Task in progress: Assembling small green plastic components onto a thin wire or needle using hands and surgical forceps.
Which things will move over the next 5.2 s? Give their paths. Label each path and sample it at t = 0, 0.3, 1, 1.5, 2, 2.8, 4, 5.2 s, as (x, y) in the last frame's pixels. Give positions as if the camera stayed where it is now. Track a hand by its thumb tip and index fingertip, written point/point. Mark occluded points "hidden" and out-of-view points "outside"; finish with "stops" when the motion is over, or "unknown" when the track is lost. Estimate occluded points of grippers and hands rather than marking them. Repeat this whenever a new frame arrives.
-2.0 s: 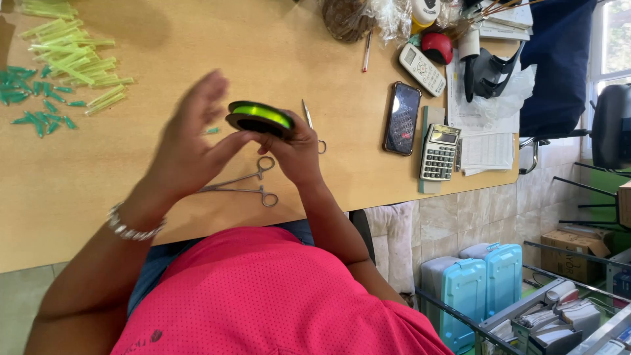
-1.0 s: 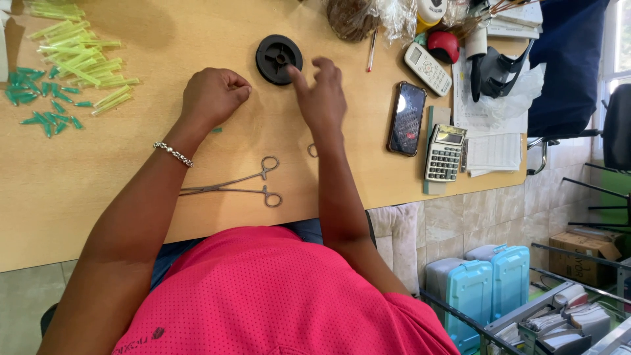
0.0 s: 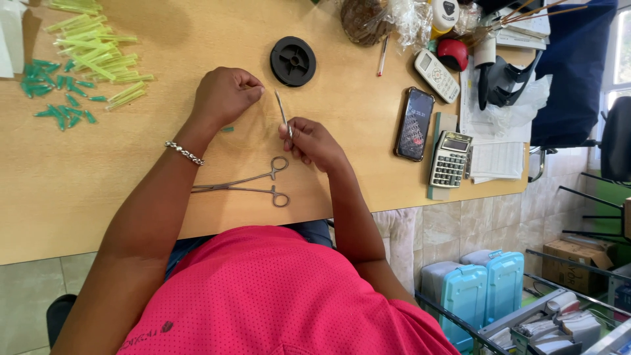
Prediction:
small steel scissors: (285, 119) (281, 113) (320, 128) stops
needle with green hub: (228, 129) (228, 129) (227, 128) (227, 128) (227, 82) (272, 75) (230, 101) (183, 71)
clear needle cap: hidden hidden (199, 138) hidden hidden (194, 89) hidden hidden
length of thin yellow line: (265, 104) (265, 96) hidden hidden hidden hidden (220, 94) hidden
left hand: (260, 89)/(262, 92) (259, 94)/(260, 91) (283, 124)/(287, 120) (222, 139)/(219, 124) (221, 84)/(224, 83) (191, 86)/(192, 86) (211, 97)/(217, 90) (188, 77)/(184, 67)
right hand: (281, 126)/(285, 138) (278, 130)/(280, 131) (273, 125)/(287, 103) (353, 102)/(354, 97) (225, 86)/(226, 73) (279, 70)/(275, 69) (231, 94)/(230, 93) (230, 105)/(232, 107)

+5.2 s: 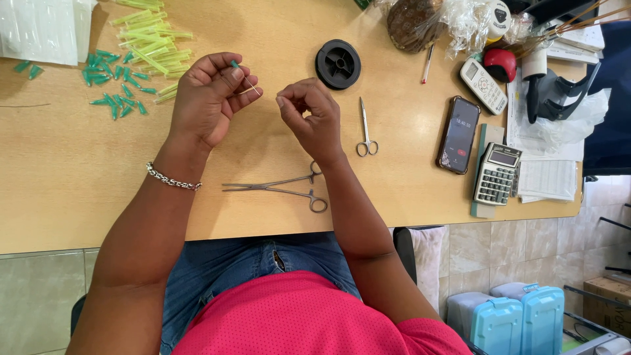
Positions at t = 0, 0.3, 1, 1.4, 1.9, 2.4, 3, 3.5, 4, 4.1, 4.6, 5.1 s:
needle with green hub: (236, 66) (235, 68) (239, 69) (240, 69) (241, 70) (242, 70) (229, 61) (246, 72) (226, 60) (228, 61) (231, 62) (264, 83)
left hand: (241, 71)/(238, 61) (242, 72)/(239, 59) (247, 74)/(245, 60) (247, 74)/(245, 59) (249, 75)/(247, 60) (249, 74)/(246, 61) (237, 65)/(230, 46) (251, 76)/(246, 57) (233, 63)/(224, 44) (234, 64)/(213, 36) (237, 66)/(217, 39) (266, 90)/(262, 78)
right hand: (281, 100)/(283, 102) (281, 105)/(282, 105) (280, 104)/(283, 104) (280, 103)/(283, 105) (278, 101)/(281, 102) (270, 100)/(275, 89) (277, 98)/(278, 96) (266, 105)/(283, 87) (274, 101)/(287, 88) (275, 101)/(287, 88) (273, 101)/(277, 96) (283, 96)/(285, 80)

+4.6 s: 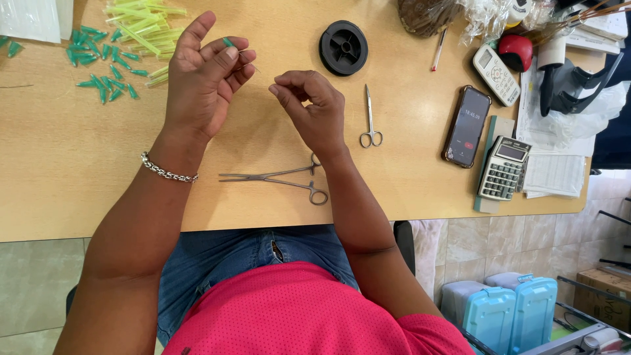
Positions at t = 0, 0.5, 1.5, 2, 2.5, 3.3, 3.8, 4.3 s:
needle with green hub: (229, 43) (264, 68) (281, 91) (243, 55) (284, 97) stops
length of thin yellow line: (264, 80) (272, 97) (286, 127) (260, 111) (277, 130) (333, 63) (277, 131) (275, 130)
left hand: (234, 49)/(213, 18) (266, 76)/(262, 62) (280, 97)/(282, 85) (244, 64)/(242, 48) (283, 101)/(290, 89) stops
right hand: (273, 89)/(279, 83) (285, 84)/(287, 65) (359, 52)/(371, 43) (299, 93)/(285, 88) (285, 90)/(285, 81) (356, 52)/(351, 50) (302, 78)/(298, 77) (311, 69)/(307, 66)

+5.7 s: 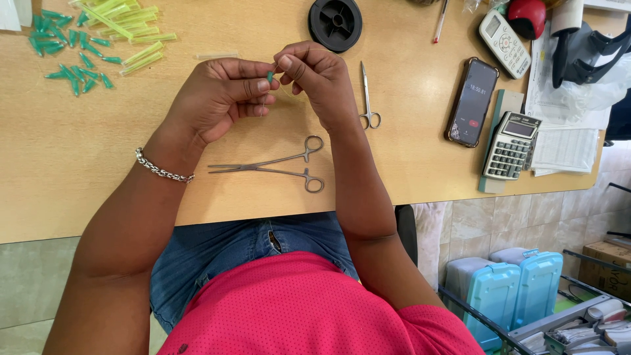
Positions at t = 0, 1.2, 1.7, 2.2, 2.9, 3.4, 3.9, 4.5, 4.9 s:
long steel forceps: (265, 167) (265, 167) (267, 162) (272, 153) (241, 81) (245, 73) (248, 76) stops
needle with green hub: (269, 77) (227, 43) (223, 38) (217, 28) (203, 15) (214, 22) (219, 27) (216, 28) (223, 30)
length of thin yellow line: (274, 67) (201, 25) (197, 25) (192, 25) hidden hidden hidden hidden hidden
left hand: (268, 85)/(274, 69) (224, 45)/(216, 36) (220, 45)/(208, 32) (212, 31)/(198, 23) (199, 23)/(186, 14) (208, 28)/(198, 15) (210, 29)/(215, 26) (213, 33)/(219, 31) (216, 35)/(223, 34)
right hand: (283, 59)/(278, 65) (310, 173)/(296, 141) (317, 184)/(305, 154) (310, 181)/(316, 164) (224, 155)/(249, 136) (232, 142)/(263, 135) (238, 142)/(268, 136) (239, 142)/(270, 135) (242, 146)/(271, 137)

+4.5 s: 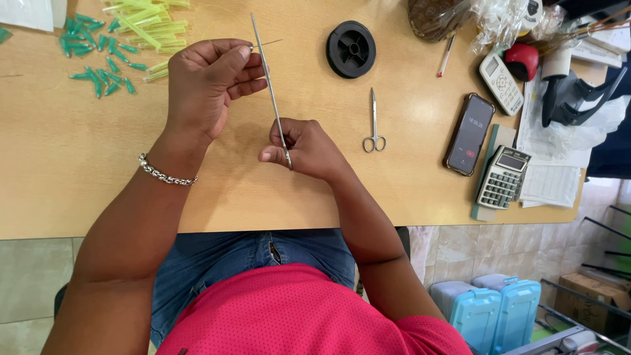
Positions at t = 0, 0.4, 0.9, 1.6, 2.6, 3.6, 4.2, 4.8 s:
long steel forceps: (272, 93) (272, 96) (271, 94) (270, 93) (270, 95) (268, 96) (282, 117) (262, 160)
needle with green hub: (250, 47) (256, 50) (253, 50) (253, 49) (251, 49) (256, 49) (221, 22) (239, 40)
length of thin yellow line: hidden hidden hidden hidden hidden hidden (189, 28) (239, 53)
left hand: (247, 52)/(251, 51) (250, 55)/(256, 54) (248, 54)/(253, 56) (248, 50)/(254, 57) (245, 51)/(252, 54) (250, 53)/(254, 56) (215, 27)/(224, 26) (234, 47)/(235, 35)
right hand: (257, 155)/(286, 150) (260, 159)/(287, 152) (261, 156)/(287, 153) (261, 155)/(288, 152) (267, 160)/(286, 160) (253, 155)/(281, 151) (272, 187)/(293, 153) (310, 181)/(300, 156)

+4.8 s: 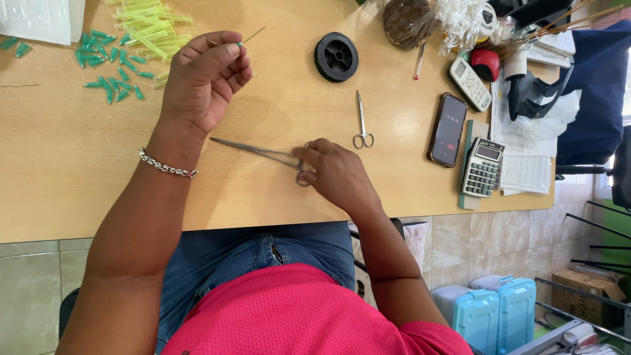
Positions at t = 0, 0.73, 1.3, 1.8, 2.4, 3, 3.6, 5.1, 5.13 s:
long steel forceps: (262, 152) (274, 145) stops
needle with green hub: (241, 43) (280, 78) (243, 51) hidden hidden hidden hidden hidden hidden
length of thin yellow line: (240, 55) (283, 78) (333, 60) (309, 70) (281, 82) (332, 48) (276, 69) (279, 80) (279, 80)
left hand: (236, 49)/(236, 39) (274, 74)/(275, 79) (236, 51)/(235, 51) outside/(12, 29) (276, 72)/(269, 87) (246, 86)/(251, 102) (270, 79)/(270, 80) (281, 96)/(278, 98) (282, 96)/(278, 99)
right hand: (306, 174)/(296, 152) (283, 80)/(288, 79) (386, 59)/(385, 52) (441, 72)/(442, 69) (283, 80)/(290, 88) (282, 79)/(283, 93) (284, 82)/(279, 79) (291, 80)/(287, 86) (291, 79)/(287, 86)

